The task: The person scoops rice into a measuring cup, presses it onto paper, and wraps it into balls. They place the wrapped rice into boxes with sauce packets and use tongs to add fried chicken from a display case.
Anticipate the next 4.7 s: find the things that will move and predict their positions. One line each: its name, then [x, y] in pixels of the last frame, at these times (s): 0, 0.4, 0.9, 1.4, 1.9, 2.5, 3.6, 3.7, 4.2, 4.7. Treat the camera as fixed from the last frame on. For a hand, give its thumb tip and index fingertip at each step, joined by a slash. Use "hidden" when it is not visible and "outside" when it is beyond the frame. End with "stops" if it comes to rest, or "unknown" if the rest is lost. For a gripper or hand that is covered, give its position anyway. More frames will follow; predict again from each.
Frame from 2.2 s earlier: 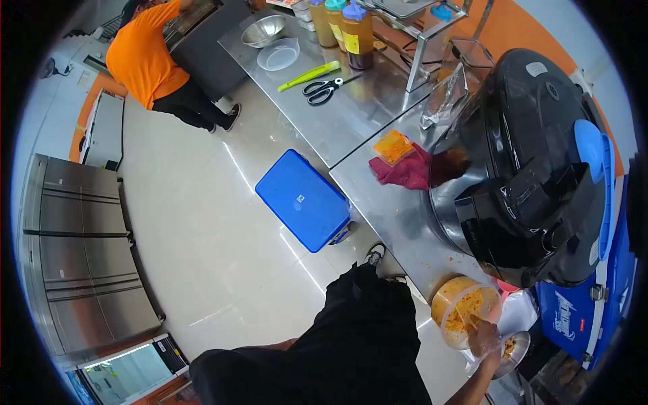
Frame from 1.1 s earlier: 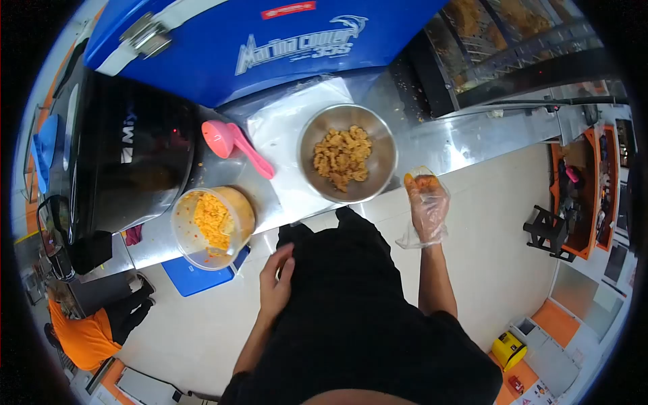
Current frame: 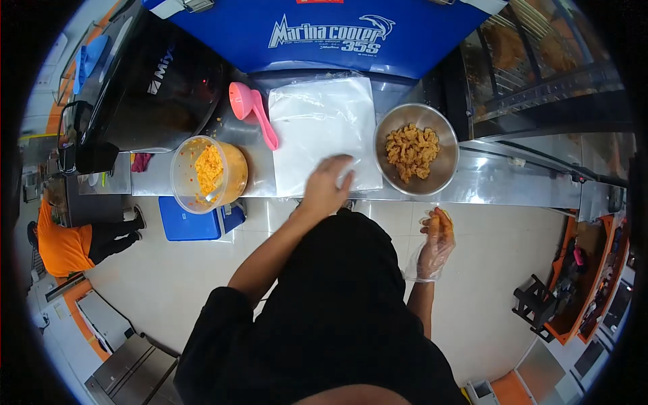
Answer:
white wrapping paper sheet: [323, 134] [323, 134] [323, 134] [323, 134] [323, 134] [323, 134] [323, 134] [323, 130] [320, 120] [299, 7]
left hand: [349, 170]/[349, 152] [323, 104]/[317, 97] [325, 92]/[322, 82] [324, 92]/[324, 81] [321, 86]/[322, 84] [322, 87]/[323, 84] [321, 84]/[321, 77] [319, 89]/[319, 79] [314, 82]/[312, 78] outside
right hand: [435, 218]/[436, 207] [366, 210]/[367, 199] [360, 194]/[363, 187] [374, 194]/[375, 189] [368, 190]/[369, 184] [364, 190]/[366, 183] [352, 189]/[354, 178] [348, 186]/[349, 176] [342, 168]/[342, 157] [348, 171]/[345, 163]

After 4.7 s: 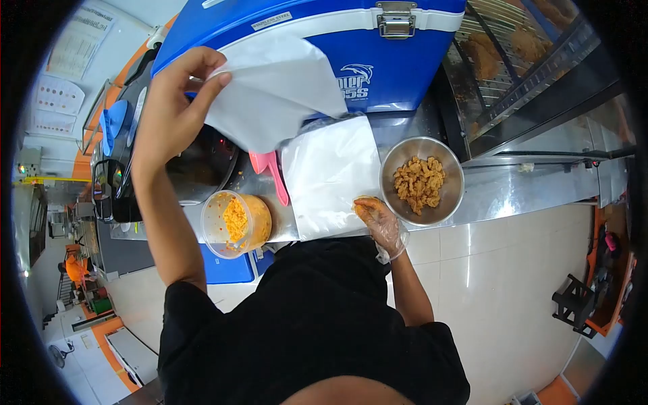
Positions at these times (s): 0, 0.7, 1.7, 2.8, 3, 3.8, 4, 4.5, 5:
white wrapping paper sheet: [273, 89] [319, 169] [327, 175] [335, 172] stops
pink measuring cup: [266, 165] [266, 165] [266, 165] [266, 165] [266, 165] [246, 144] [194, 159] [173, 235] [188, 230]
cream rice paddle: [243, 238] [243, 238] [243, 238] [243, 238] [243, 238] [243, 238] [241, 235] [238, 228] [238, 224]
left hand: [231, 78]/[228, 73] [333, 219]/[342, 205] [317, 220]/[323, 223] [246, 264]/[242, 261] [237, 253]/[222, 239] [209, 249]/[203, 233] [189, 243]/[185, 228] [178, 245]/[185, 241] [189, 246]/[196, 244]
right hand: [358, 211]/[356, 204] [380, 242]/[377, 237] [371, 244]/[368, 237] [326, 169]/[320, 169] [275, 179]/[277, 176] [259, 164]/[263, 140] [210, 186]/[215, 171] [209, 234]/[215, 227] [226, 238]/[230, 235]

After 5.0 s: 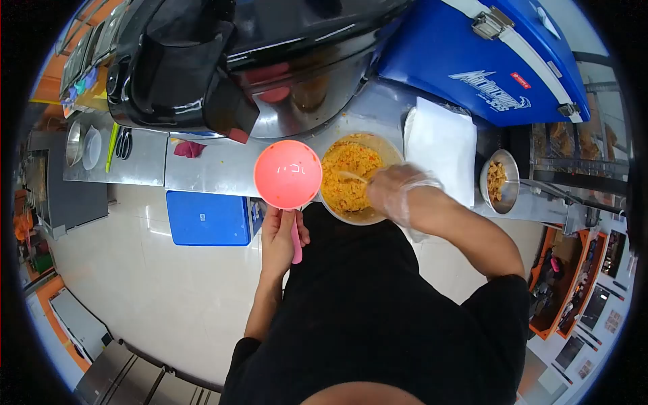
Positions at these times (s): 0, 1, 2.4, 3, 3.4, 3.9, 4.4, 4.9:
pink measuring cup: [289, 177] [282, 171] [310, 166] [309, 167] [299, 174] [333, 171] stops
cream rice paddle: [354, 179] [346, 189] hidden [345, 190] [370, 178] [355, 166] [351, 171] [341, 175]
left hand: [288, 203]/[298, 201] [286, 198]/[293, 193] [299, 212]/[309, 197] [299, 213]/[307, 198] [294, 222]/[297, 197] [332, 219]/[328, 194] [331, 222]/[335, 202] [315, 221]/[335, 224]
right hand: [393, 199]/[390, 197] [361, 181]/[373, 184] [356, 176]/[358, 175] [344, 184]/[352, 185] [396, 171]/[404, 177] [383, 214]/[386, 209] [387, 212]/[384, 175] [367, 220]/[359, 194]

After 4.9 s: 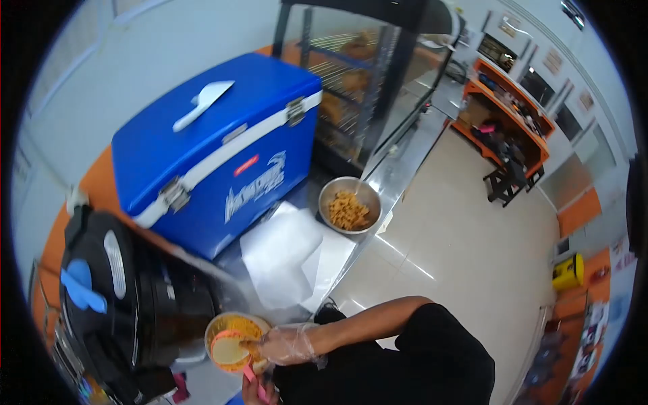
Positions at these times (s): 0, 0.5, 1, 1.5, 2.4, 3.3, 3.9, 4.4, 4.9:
pink measuring cup: [232, 352] [218, 351] [212, 358] [215, 363] [235, 355] [228, 355] [215, 360] [211, 358] [216, 360]
cream rice paddle: [234, 350] [233, 305] [246, 324] [257, 340] [234, 316] [230, 346] [246, 319] [256, 355] [255, 316]
left hand: [247, 383]/[258, 375] [238, 380]/[237, 369] [234, 384]/[230, 371] [236, 387]/[232, 375] [256, 383]/[246, 369] [247, 383]/[241, 369] [232, 387]/[229, 375] [226, 387]/[225, 374] [233, 389]/[229, 375]
right hand: [267, 359]/[252, 350] [267, 313]/[262, 305] [245, 338]/[246, 335] [248, 334]/[253, 332] [251, 325]/[240, 313] [251, 346]/[230, 340] [257, 324]/[250, 318] [257, 351]/[259, 350] [263, 312]/[267, 313]

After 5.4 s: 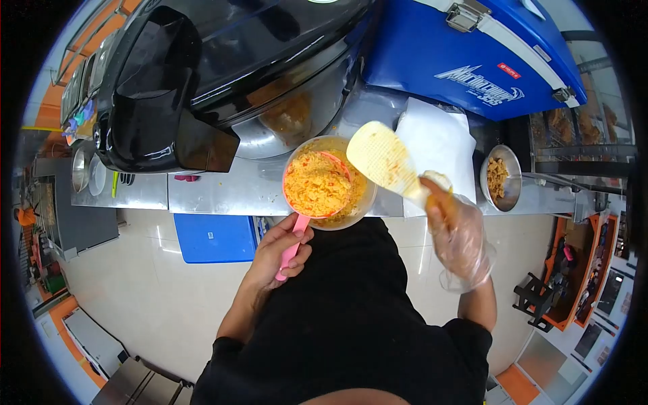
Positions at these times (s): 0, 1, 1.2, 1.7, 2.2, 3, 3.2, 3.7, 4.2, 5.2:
pink measuring cup: [317, 187] [303, 186] [296, 188] [336, 197] [465, 198] [423, 159] [424, 157] [448, 151] [411, 160] [317, 185]
cream rice paddle: [385, 161] [318, 181] [332, 157] [338, 165] [343, 172] stops
left hand: [301, 233]/[309, 214] [290, 231]/[299, 214] [283, 234]/[290, 218] [342, 253]/[347, 225] [455, 229]/[449, 219] [443, 226]/[442, 207] [442, 227]/[441, 208] [437, 227]/[443, 213] [391, 252]/[395, 235] [452, 213]/[445, 207]
right hand: [422, 211]/[423, 189] [361, 221]/[350, 188] [369, 200]/[363, 168] [409, 196]/[392, 175] [499, 199]/[475, 184] [429, 166]/[439, 148] [428, 164]/[441, 145] [460, 154]/[470, 133] [330, 203]/[326, 186] [483, 203]/[490, 185]

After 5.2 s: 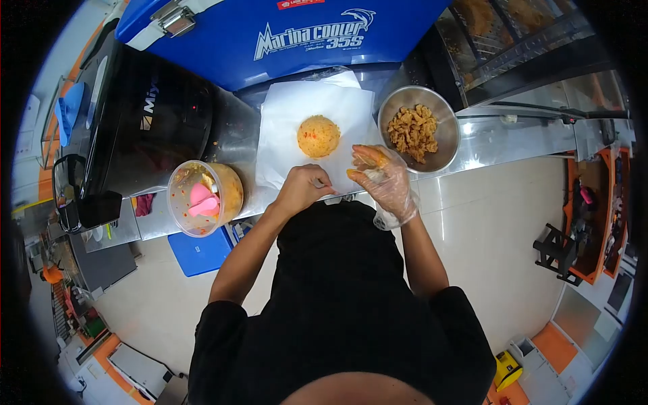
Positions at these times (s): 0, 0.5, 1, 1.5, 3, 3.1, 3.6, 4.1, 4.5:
left hand: [337, 192]/[326, 188] [332, 170]/[331, 164] [343, 198]/[330, 176] [227, 114]/[225, 117] [338, 184]/[323, 155] [340, 189]/[330, 163] [331, 193]/[333, 177] [322, 195]/[317, 173] [289, 206]/[292, 190]
right hand: [352, 174]/[355, 149] [335, 169]/[348, 123] [338, 107]/[328, 102] [231, 115]/[221, 120] [380, 192]/[388, 171] [359, 189]/[367, 160] [229, 130]/[229, 116] [156, 229]/[148, 214] [141, 210]/[139, 200]

